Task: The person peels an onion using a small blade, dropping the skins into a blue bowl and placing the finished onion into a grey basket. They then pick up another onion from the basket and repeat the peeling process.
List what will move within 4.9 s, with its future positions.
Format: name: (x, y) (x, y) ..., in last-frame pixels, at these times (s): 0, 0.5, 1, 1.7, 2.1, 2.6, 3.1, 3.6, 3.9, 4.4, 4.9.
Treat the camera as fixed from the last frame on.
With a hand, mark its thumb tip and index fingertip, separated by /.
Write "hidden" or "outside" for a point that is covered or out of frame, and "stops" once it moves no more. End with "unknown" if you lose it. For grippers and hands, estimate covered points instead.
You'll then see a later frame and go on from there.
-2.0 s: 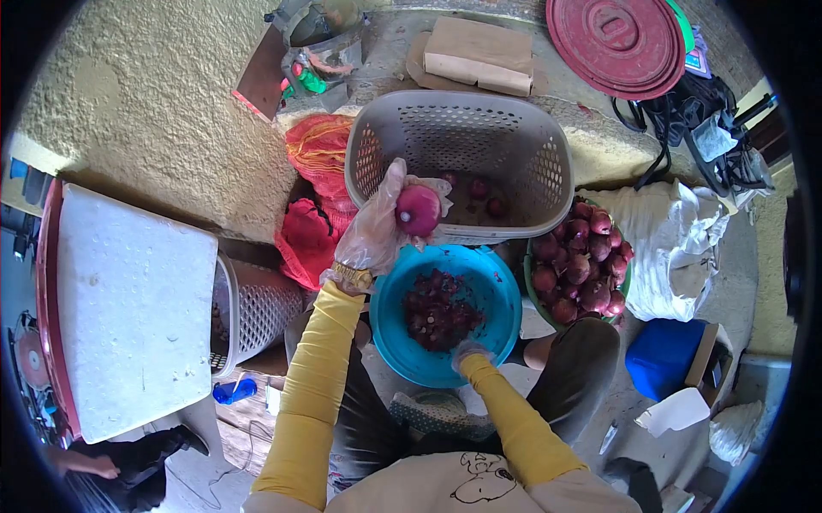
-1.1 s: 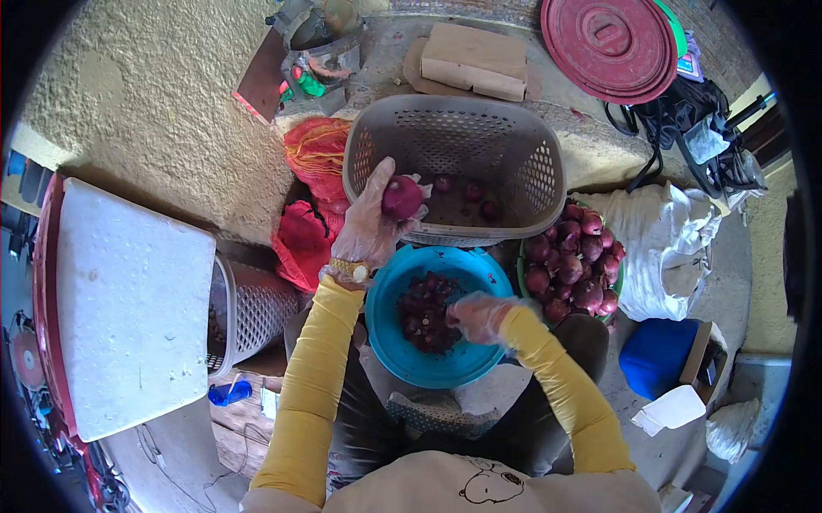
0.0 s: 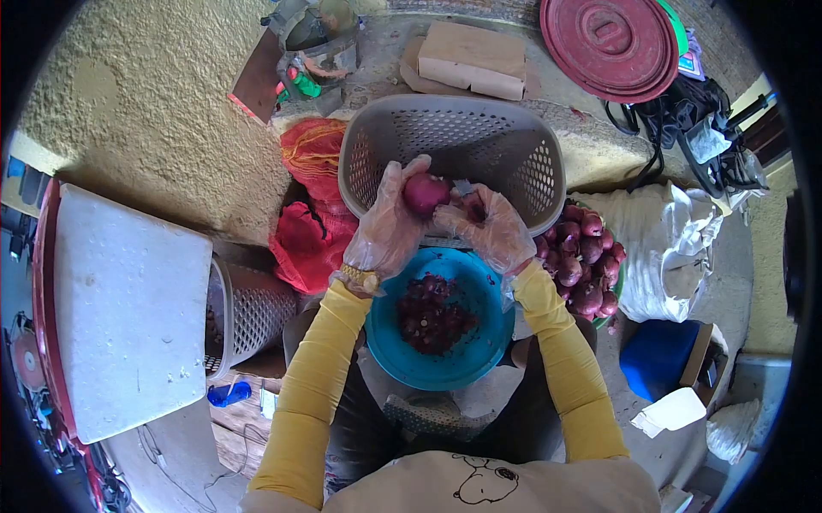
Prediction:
red onion: (425, 194) (431, 193) (424, 184) (411, 173) (401, 169) (373, 184) (398, 173) (410, 180) (427, 192) (410, 184) (417, 195)
small knife with red handle: (467, 203) (470, 199) (472, 199) (471, 209) (468, 227) (471, 230) (472, 224) (478, 199) (484, 198) (477, 196) (476, 197)
left hand: (389, 165)/(430, 162) (411, 191)/(422, 151) (436, 208)/(429, 156) (401, 176)/(405, 151) (371, 160)/(398, 148) (347, 157)/(404, 167) (371, 160)/(405, 150) (420, 202)/(416, 156) (438, 220)/(434, 165) (424, 209)/(406, 155) (418, 219)/(416, 168)
right hand: (440, 222)/(453, 204) (441, 215)/(449, 192) (440, 209)/(446, 189) (444, 200)/(445, 191) (453, 196)/(442, 196) (453, 198)/(441, 198) (456, 194)/(446, 194) (441, 214)/(456, 192) (447, 218)/(465, 187) (447, 206)/(465, 186) (468, 187)/(460, 188)

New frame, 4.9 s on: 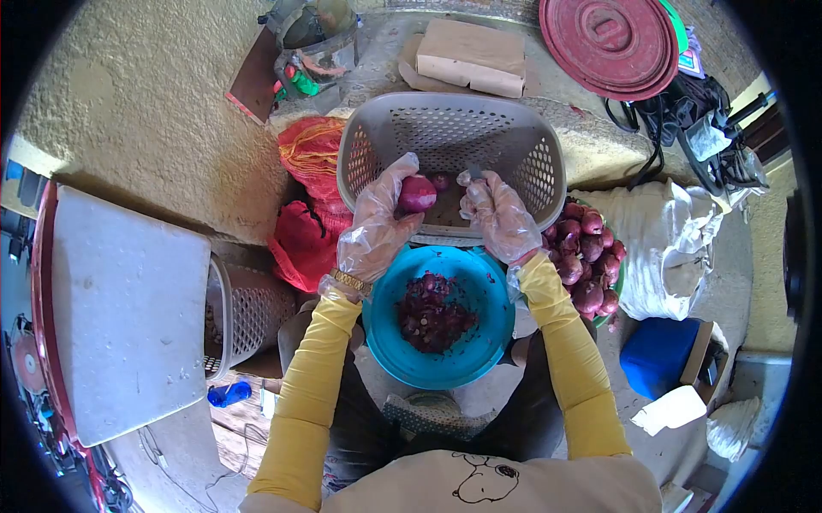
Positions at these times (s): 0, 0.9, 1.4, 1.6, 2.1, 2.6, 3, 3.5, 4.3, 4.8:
red onion: (416, 194) (429, 225) (433, 223) (433, 224) (435, 224) (437, 223) (437, 221) (438, 217) (446, 210) (448, 210)
small knife with red handle: (477, 195) (471, 221) (470, 222) (469, 222) (468, 224) (470, 224) (470, 223) (470, 221) (479, 215) (480, 213)
left hand: (417, 218)/(416, 166) (432, 260)/(447, 204) (434, 254)/(443, 208) (438, 256)/(447, 208) (440, 257)/(448, 204) (444, 259)/(453, 205) (443, 256)/(452, 202) (446, 250)/(454, 197) (460, 239)/(449, 180) (465, 238)/(450, 182)
right hand: (468, 185)/(460, 186) (448, 255)/(469, 216) (440, 259)/(464, 218) (441, 262)/(463, 219) (443, 257)/(462, 218) (442, 256)/(468, 220) (444, 254)/(467, 221) (444, 252)/(468, 219) (446, 246)/(476, 210) (448, 244)/(477, 209)

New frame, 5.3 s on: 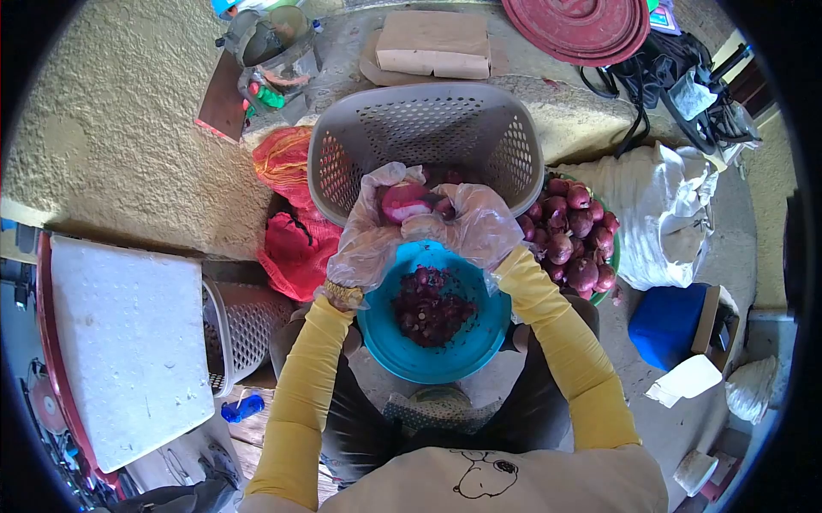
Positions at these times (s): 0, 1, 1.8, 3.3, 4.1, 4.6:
red onion: (406, 203) (404, 203) (398, 199) (397, 197) (404, 203) (388, 190)
small knife with red handle: (443, 205) (447, 203) (449, 202) (435, 230) (438, 212) (428, 251)
left hand: (415, 233)/(395, 168) (421, 242)/(401, 173) (418, 235)/(395, 169) (416, 230)/(395, 167) (419, 230)/(410, 183) (405, 221)/(382, 160)
right hand: (410, 233)/(431, 203) (422, 214)/(412, 215) (415, 223)/(434, 194) (413, 259)/(434, 242) (409, 234)/(438, 217) (412, 288)/(435, 254)

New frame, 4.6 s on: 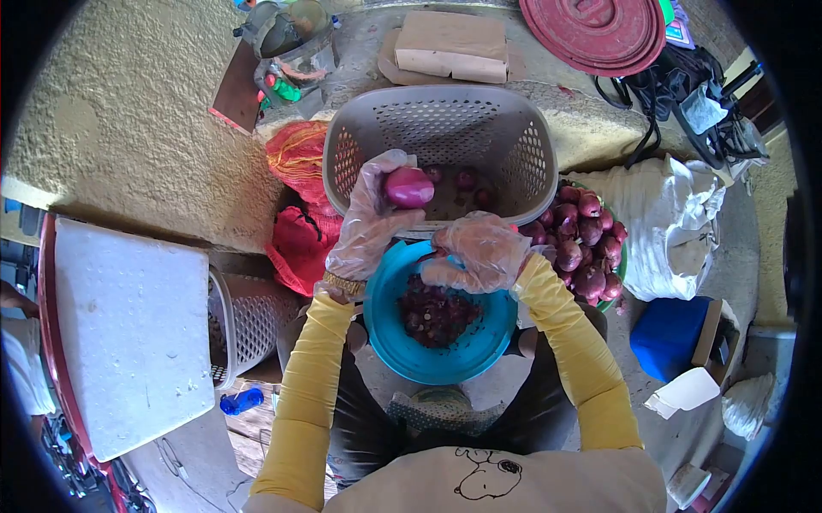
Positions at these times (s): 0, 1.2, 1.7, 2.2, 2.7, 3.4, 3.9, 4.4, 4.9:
red onion: (408, 189) (408, 211) (424, 216) (400, 193) (403, 201) (411, 225) (416, 240) stops
small knife with red handle: (444, 251) (462, 205) (460, 208) (457, 218) (449, 229) (456, 212) (449, 229) (447, 236) (444, 244)
left hand: (423, 221)/(403, 158) (385, 179)/(430, 195) (405, 187)/(439, 193) (382, 178)/(396, 169) (382, 175)/(406, 176) (399, 182)/(432, 200) (410, 200)/(431, 221) (434, 258)/(429, 190) (430, 258)/(423, 193)
right hand: (427, 288)/(450, 255) (435, 239)/(457, 208) (434, 243)/(455, 214) (449, 220)/(461, 219) (435, 273)/(460, 229) (431, 245)/(457, 210) (426, 271)/(451, 221) (426, 271)/(441, 235) (427, 270)/(425, 218)

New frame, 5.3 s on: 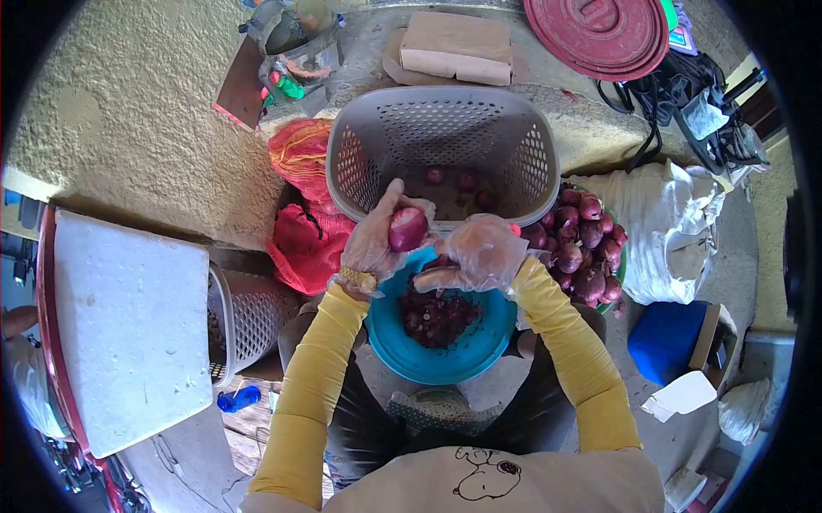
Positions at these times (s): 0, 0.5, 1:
small knife with red handle: (444, 259) (448, 226) (447, 233)
left hand: (430, 239)/(413, 183) (430, 245)/(415, 185) (410, 197)/(433, 212)
right hand: (428, 288)/(437, 247) (425, 269)/(435, 215) (424, 255)/(431, 222)

